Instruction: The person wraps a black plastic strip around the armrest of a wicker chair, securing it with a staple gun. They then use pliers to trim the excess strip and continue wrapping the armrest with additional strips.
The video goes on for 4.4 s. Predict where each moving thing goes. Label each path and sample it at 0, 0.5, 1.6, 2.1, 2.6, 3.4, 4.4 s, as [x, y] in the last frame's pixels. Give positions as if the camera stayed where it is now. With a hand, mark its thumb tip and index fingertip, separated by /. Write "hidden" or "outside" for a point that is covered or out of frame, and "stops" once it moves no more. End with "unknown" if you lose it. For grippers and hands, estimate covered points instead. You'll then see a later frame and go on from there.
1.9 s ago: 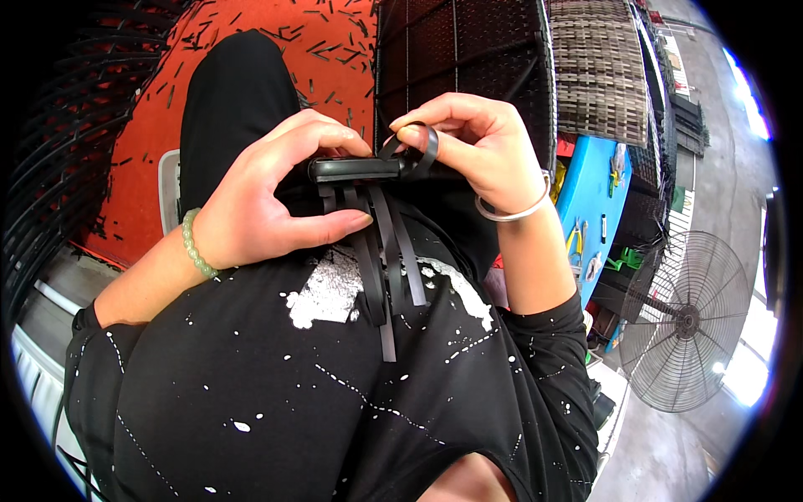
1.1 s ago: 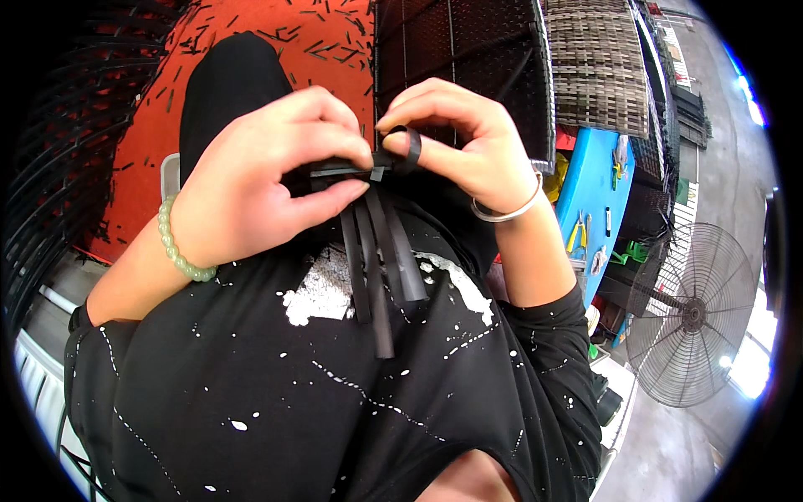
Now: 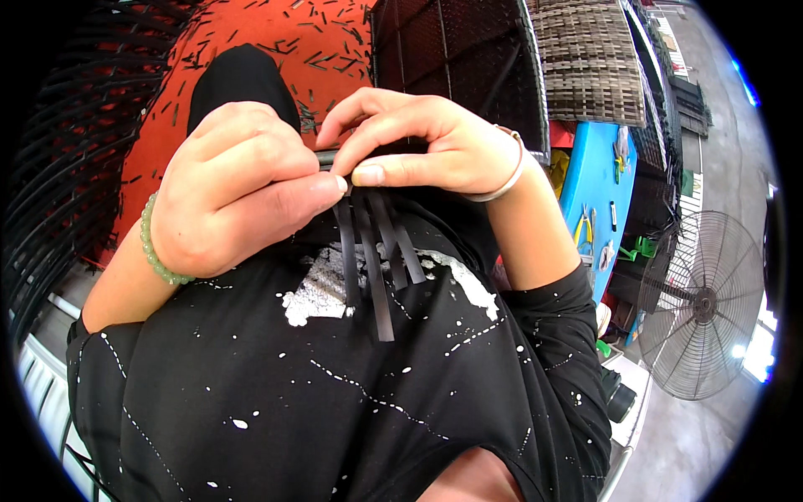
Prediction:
black plastic wicker strip: [348, 183] [366, 169] [350, 170] [381, 161] [384, 154] [387, 150] [373, 155]
left hand: [310, 201]/[327, 185] [312, 178]/[329, 138] [317, 174]/[332, 142] [316, 176]/[332, 144] [334, 179]/[332, 156] [329, 145]/[323, 166] [334, 166]/[352, 169]
right hand: [364, 189]/[341, 180] [374, 184]/[400, 169] [367, 175]/[370, 166] [360, 181]/[370, 142] [369, 196]/[368, 140] [365, 174]/[378, 138] [365, 174]/[358, 133]

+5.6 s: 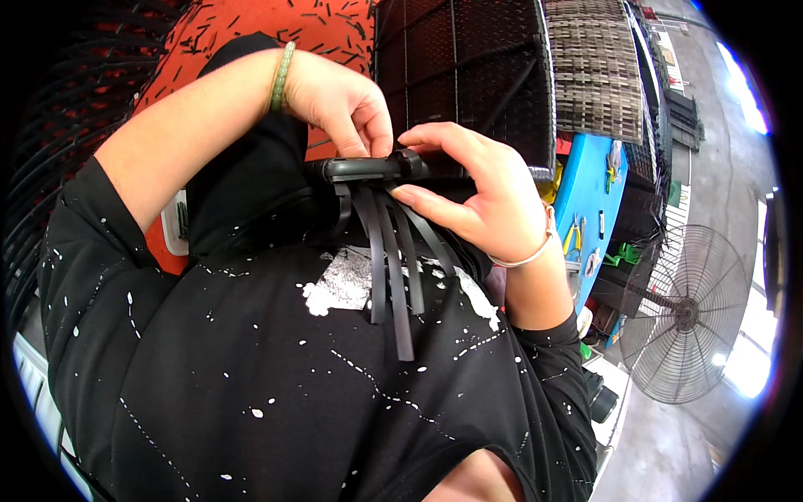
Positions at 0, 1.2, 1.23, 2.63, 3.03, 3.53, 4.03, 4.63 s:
black plastic wicker strip: [406, 162] [398, 163] [398, 163] [384, 149] [388, 148] [408, 165] [395, 138] [386, 144]
black plastic wicker strip: [428, 236] [428, 236] [428, 236] [428, 236] [428, 236] [431, 199] [424, 221] [417, 242]
left hand: [359, 175]/[370, 178] [392, 143]/[371, 171] [390, 143]/[369, 172] [393, 144]/[386, 159] [402, 117]/[401, 125] [367, 198]/[388, 179] [338, 228]/[372, 195] [344, 214]/[365, 207]
right hand: [400, 195]/[412, 145] [419, 147]/[422, 154] [418, 146]/[422, 155] [387, 127]/[401, 144] [423, 219]/[444, 206] [410, 195]/[423, 188] [399, 140]/[417, 130] [430, 238]/[441, 232]

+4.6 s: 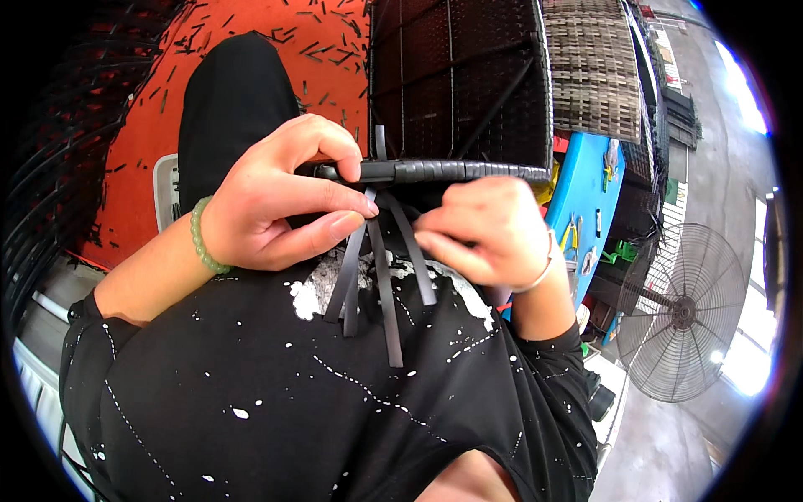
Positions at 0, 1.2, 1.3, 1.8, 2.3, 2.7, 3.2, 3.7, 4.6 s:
black plastic wicker strip: [412, 245] [407, 152] [411, 145] [404, 169] [395, 168] [410, 168] [398, 167] [401, 169] [364, 176]
left hand: [336, 217]/[357, 210] [334, 227]/[360, 211] [335, 225]/[361, 210] [338, 222]/[360, 212] [353, 219]/[351, 205] [357, 206]/[372, 178] [341, 196]/[368, 176] [354, 192]/[372, 182] [328, 185]/[351, 174]
right hand: [424, 241]/[436, 234] [403, 149]/[397, 142] [404, 145]/[397, 137] [405, 172]/[394, 158] [402, 166]/[400, 154] [417, 165]/[416, 151] [404, 163]/[400, 154] [406, 164]/[396, 152] [396, 198]/[376, 181]

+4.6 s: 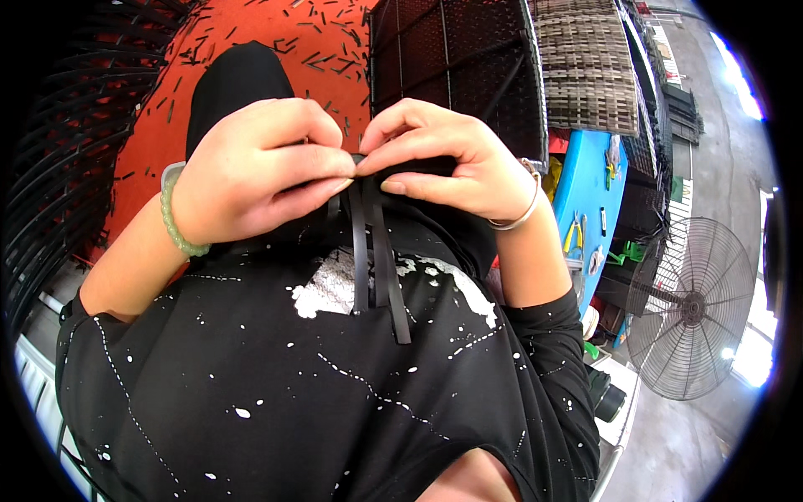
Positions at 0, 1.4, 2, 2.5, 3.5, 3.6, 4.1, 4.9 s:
black plastic wicker strip: [359, 169] [363, 178] [362, 177] [390, 162] [362, 170] [366, 174] [365, 178] [358, 174]
left hand: [325, 179]/[345, 167] [308, 206]/[325, 194] [312, 203]/[334, 177] [314, 201]/[329, 178] [305, 188]/[329, 164] [312, 186]/[330, 162] [308, 184]/[327, 159] [318, 186]/[339, 168]
right hand: [390, 190]/[370, 174] [374, 187]/[382, 178] [370, 188]/[380, 178] [369, 183]/[381, 152] [368, 182]/[375, 156] [375, 185]/[380, 158] [375, 197]/[374, 162] [381, 192]/[380, 183]

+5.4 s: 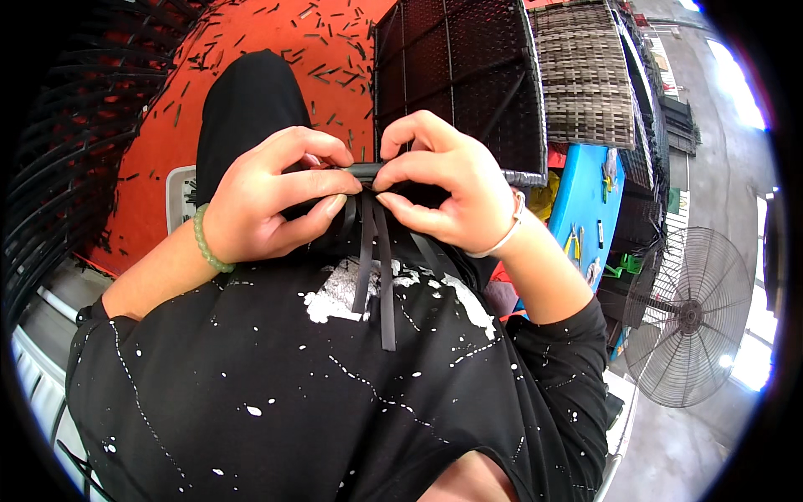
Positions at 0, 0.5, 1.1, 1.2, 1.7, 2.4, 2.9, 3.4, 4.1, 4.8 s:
black plastic wicker strip: [370, 184] [390, 169] [411, 165] [412, 167] [397, 169] stops
left hand: [326, 198]/[347, 184] [326, 218]/[357, 185] [321, 217]/[353, 188] [326, 211]/[355, 188] [355, 161]/[358, 173] [372, 171]/[368, 179] [372, 177]/[373, 188] [386, 161]/[372, 174] [375, 137]/[365, 170] [385, 160]/[373, 176]
right hand: [390, 199]/[387, 186] [397, 203]/[407, 194] [383, 187]/[396, 144] [382, 187]/[396, 149] [380, 182]/[395, 141] [395, 192]/[404, 143] [398, 190]/[401, 167] [392, 189]/[402, 163] [411, 166]/[409, 165] [402, 157]/[412, 163]

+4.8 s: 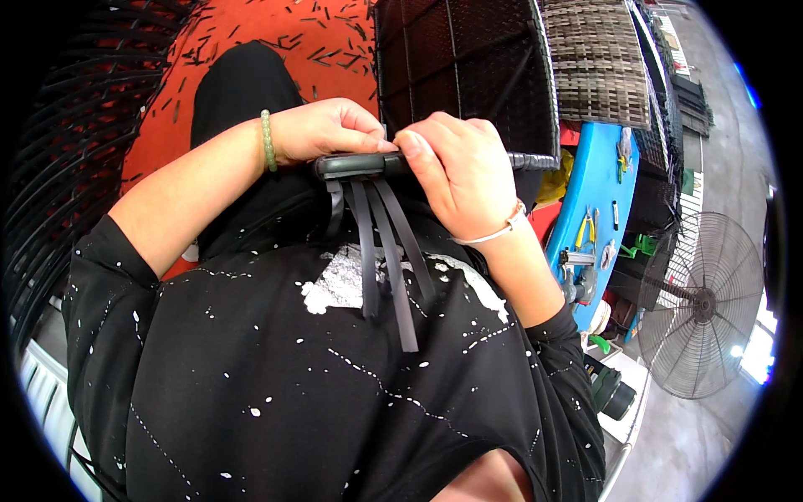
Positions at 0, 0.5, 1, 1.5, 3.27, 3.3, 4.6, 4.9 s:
black plastic wicker strip: [390, 158] [383, 148] [390, 150] [396, 156] [374, 159] [374, 159] hidden hidden
black plastic wicker strip: [406, 238] [406, 238] [406, 238] [406, 238] [389, 122] [389, 125] [345, 143] [347, 126]
left hand: [384, 146]/[372, 164] [386, 141]/[391, 155] [390, 144]/[396, 157] [392, 149]/[368, 164] [364, 57]/[380, 107] [359, 50]/[375, 103] [350, 89]/[347, 116] [339, 108]/[320, 105]
right hand: [399, 144]/[411, 149] [365, 138]/[403, 145] [368, 134]/[403, 145] [414, 166]/[427, 153] [411, 148]/[418, 142] [405, 148]/[415, 145] [364, 167]/[365, 127] [368, 180]/[365, 148]

